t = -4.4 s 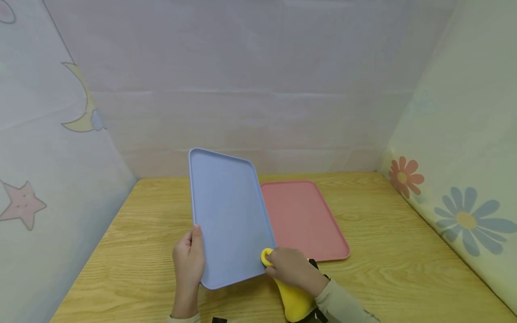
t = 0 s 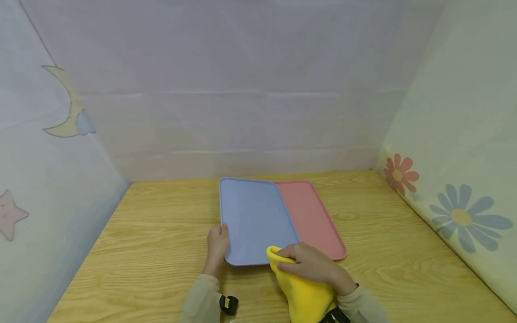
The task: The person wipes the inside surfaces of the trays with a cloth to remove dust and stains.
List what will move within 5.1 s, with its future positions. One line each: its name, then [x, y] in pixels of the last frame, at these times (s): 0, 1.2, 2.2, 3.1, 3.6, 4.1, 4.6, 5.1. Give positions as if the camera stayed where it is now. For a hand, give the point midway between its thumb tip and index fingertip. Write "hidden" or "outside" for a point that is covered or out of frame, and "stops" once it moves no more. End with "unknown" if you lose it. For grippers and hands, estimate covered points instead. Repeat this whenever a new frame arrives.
blue plastic tray: [257, 220] [271, 219] [281, 219] [285, 217] [291, 216] [296, 216] stops
left hand: [230, 231] [244, 229] [256, 225] [258, 226] [262, 224] [271, 224] [272, 232] [272, 230]
right hand: [279, 266] [278, 271] [280, 275] [279, 276] [280, 277] [280, 278] [279, 281] [276, 283]

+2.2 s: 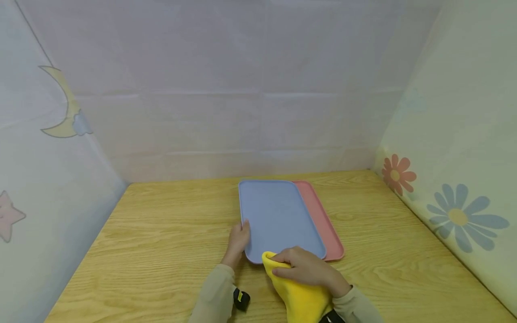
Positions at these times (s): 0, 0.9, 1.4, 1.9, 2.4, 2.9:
blue plastic tray: [279, 220] [283, 218] [289, 216] [294, 216] stops
left hand: [254, 225] [256, 226] [260, 224] [269, 224] [270, 233] [270, 230]

